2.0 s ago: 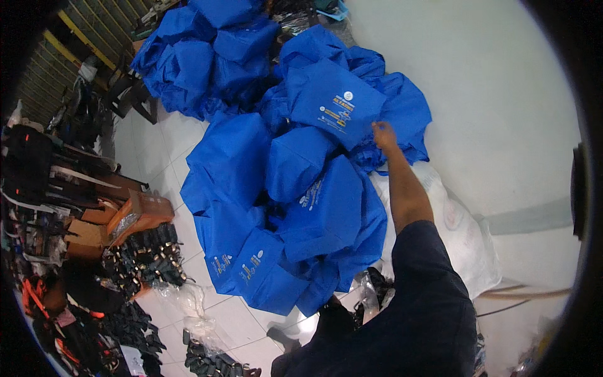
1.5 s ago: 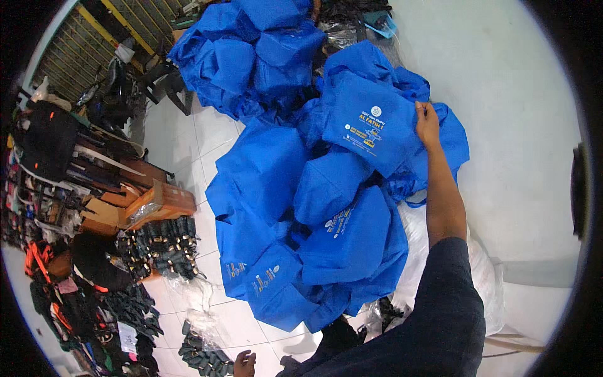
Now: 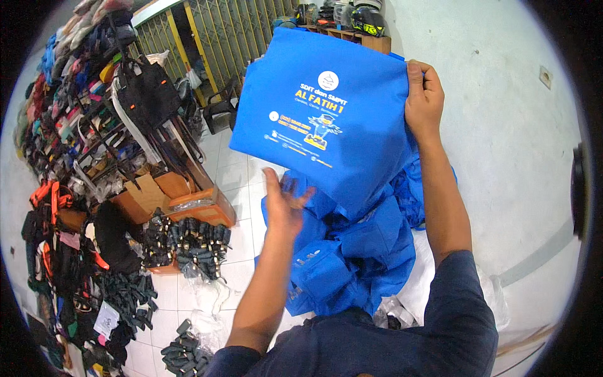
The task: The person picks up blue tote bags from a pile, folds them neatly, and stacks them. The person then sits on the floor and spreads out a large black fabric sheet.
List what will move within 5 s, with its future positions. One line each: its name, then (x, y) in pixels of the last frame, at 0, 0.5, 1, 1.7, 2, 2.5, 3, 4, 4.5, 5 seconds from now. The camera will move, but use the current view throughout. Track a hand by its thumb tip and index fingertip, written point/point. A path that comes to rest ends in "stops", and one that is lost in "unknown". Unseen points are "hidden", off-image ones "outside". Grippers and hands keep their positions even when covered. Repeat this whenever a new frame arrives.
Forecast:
blue printed tote bag: (322, 115) (307, 113) (299, 128) (302, 128) (320, 141) (344, 248) (345, 254) (348, 255) (346, 249) (326, 213)
left hand: (265, 163)/(271, 158) (294, 157)/(293, 154) (310, 169)/(308, 161) (244, 176)/(255, 178) (256, 187)/(259, 193) (294, 277)/(295, 279) (297, 281)/(298, 285) (296, 227)/(290, 223) (305, 211)/(308, 217) (284, 174)/(288, 178)
right hand: (409, 64)/(403, 66) (390, 46)/(385, 48) (366, 56)/(362, 59) (363, 60)/(360, 61) (379, 81)/(376, 83) (378, 211)/(385, 201) (385, 286)/(390, 286) (391, 281)/(394, 283) (391, 281)/(393, 281) (383, 233)/(389, 231)

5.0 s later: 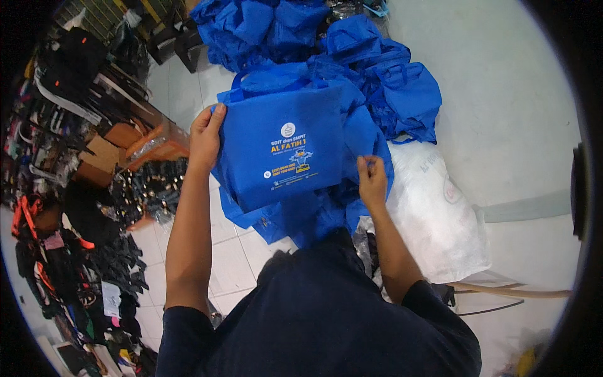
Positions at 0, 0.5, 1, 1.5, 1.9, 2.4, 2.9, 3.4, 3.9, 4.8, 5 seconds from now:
blue printed tote bag: (283, 146) (273, 162) (278, 158) (285, 163) (286, 146) (295, 143) (303, 140) (272, 165) (257, 184) (243, 132) (226, 121)
left hand: (221, 106)/(230, 109) (199, 121)/(209, 128) (203, 138)/(210, 144) (223, 128)/(223, 140) (205, 153)/(203, 151) (236, 168)/(240, 165) (241, 166)/(242, 162) (208, 175)/(209, 165) (204, 183)/(207, 175) (204, 158)/(232, 137) (198, 147)/(225, 126)
right hand: (355, 163)/(362, 159) (322, 89)/(322, 106) (317, 83)/(323, 103) (311, 87)/(317, 107) (342, 83)/(339, 101) (372, 100)/(360, 102) (389, 103)/(379, 101) (348, 133)/(350, 136) (277, 130)/(291, 139) (212, 100)/(229, 86) (195, 93)/(212, 81)

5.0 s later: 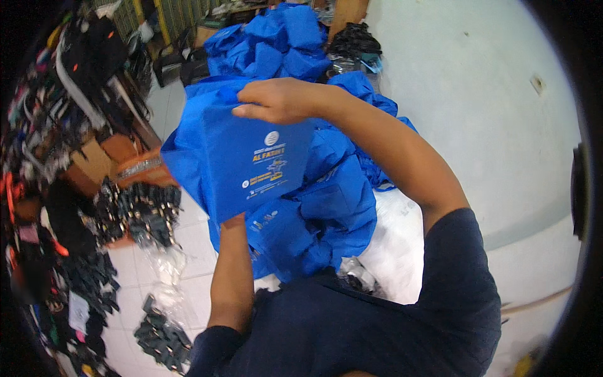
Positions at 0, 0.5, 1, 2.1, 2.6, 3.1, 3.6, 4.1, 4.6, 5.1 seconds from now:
blue printed tote bag: (245, 151) (235, 154) (240, 175) (277, 198) (258, 209) (258, 207) (280, 215) (275, 229) (284, 215) (254, 142)
left hand: (207, 172)/(235, 158) (195, 171)/(222, 158) (207, 197)/(230, 185) (244, 220)/(252, 220) (190, 217)/(201, 224) (202, 164)/(208, 166) (244, 207)/(232, 189) (246, 197)/(241, 188) (260, 158)/(254, 153) (203, 24)/(185, 18)
right hand: (238, 116)/(248, 110) (211, 95)/(219, 89) (223, 151)/(229, 136) (280, 148)/(290, 153) (253, 188)/(255, 180) (256, 255)/(259, 239) (238, 258)/(242, 250) (285, 198)/(290, 187) (270, 134)/(282, 122) (271, 27)/(270, 18)

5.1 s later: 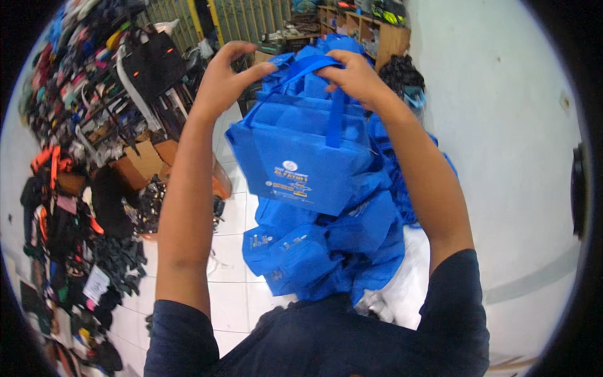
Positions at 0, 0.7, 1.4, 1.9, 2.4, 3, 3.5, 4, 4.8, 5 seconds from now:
blue printed tote bag: (300, 160) (325, 148) (349, 137) (411, 155) (426, 164) (409, 157) (382, 157) (375, 164) (378, 159) (386, 167)
left hand: (267, 68)/(253, 59) (321, 168)/(327, 168) (296, 227)/(299, 227) (254, 306)/(256, 309) (243, 286)/(244, 288) (328, 182)/(333, 189) (332, 165)/(343, 172) (333, 170)/(351, 169) (331, 184)/(338, 194) (327, 196)/(331, 206)
right hand: (315, 73)/(316, 65) (360, 22)/(368, 22) (404, 37)/(408, 39) (449, 74)/(452, 76) (467, 93)/(473, 96) (467, 79)/(473, 87) (458, 76)/(462, 83) (460, 74)/(460, 79) (454, 87)/(459, 96) (448, 100)/(452, 107)

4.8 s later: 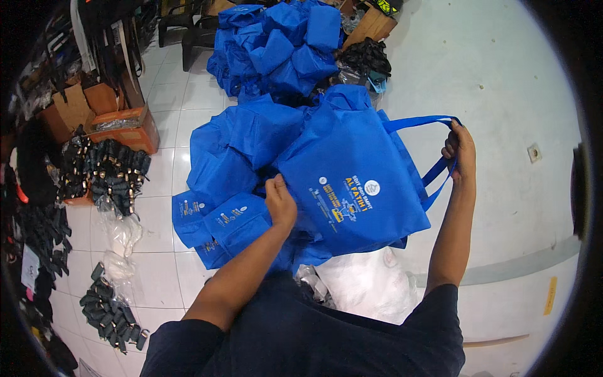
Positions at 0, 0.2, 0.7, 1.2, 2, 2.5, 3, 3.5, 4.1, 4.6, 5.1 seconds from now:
blue printed tote bag: (356, 181) (357, 185) (380, 184) (386, 153) (326, 124) hidden hidden hidden hidden hidden hidden
left hand: (278, 176)/(282, 186) (269, 187)/(272, 197) (197, 238)/(198, 244) (173, 323)/(175, 328) (196, 342)/(198, 344) outside unknown
right hand: (455, 121)/(455, 131) (440, 128)/(441, 136) (430, 145)/(432, 150) (411, 103)/(415, 105) (260, 211)/(258, 200) (217, 263)/(222, 262) (137, 244)/(139, 242) (81, 323)/(81, 321) outside outside outside

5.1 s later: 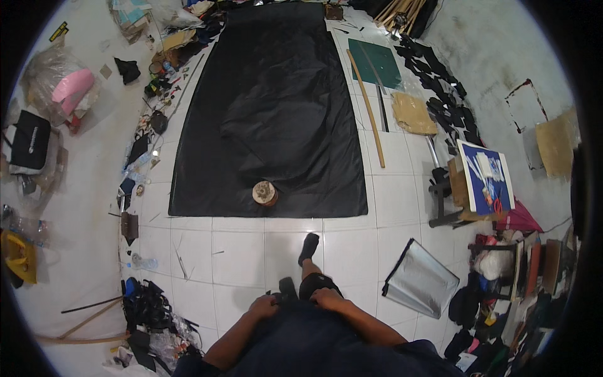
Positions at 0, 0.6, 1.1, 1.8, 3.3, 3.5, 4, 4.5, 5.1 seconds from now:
large black fabric sheet: (278, 99) (278, 99) (278, 99) (280, 106) (273, 126) (272, 124) (281, 123) (291, 132) (260, 131)
left hand: (278, 308)/(277, 304) (263, 297)/(265, 302) (237, 179)/(237, 180) (269, 145)/(268, 136) (217, 160)/(218, 159) (216, 153)/(214, 149) (230, 160)/(228, 154) (223, 162)/(224, 161) (193, 168)/(196, 163)
right hand: (312, 306)/(310, 300) (306, 271)/(305, 273) (302, 194)/(300, 186) (312, 145)/(311, 141) (359, 178)/(361, 176) (356, 185)/(360, 181) (324, 182)/(325, 173) (327, 180)/(328, 176) (336, 179)/(339, 177)

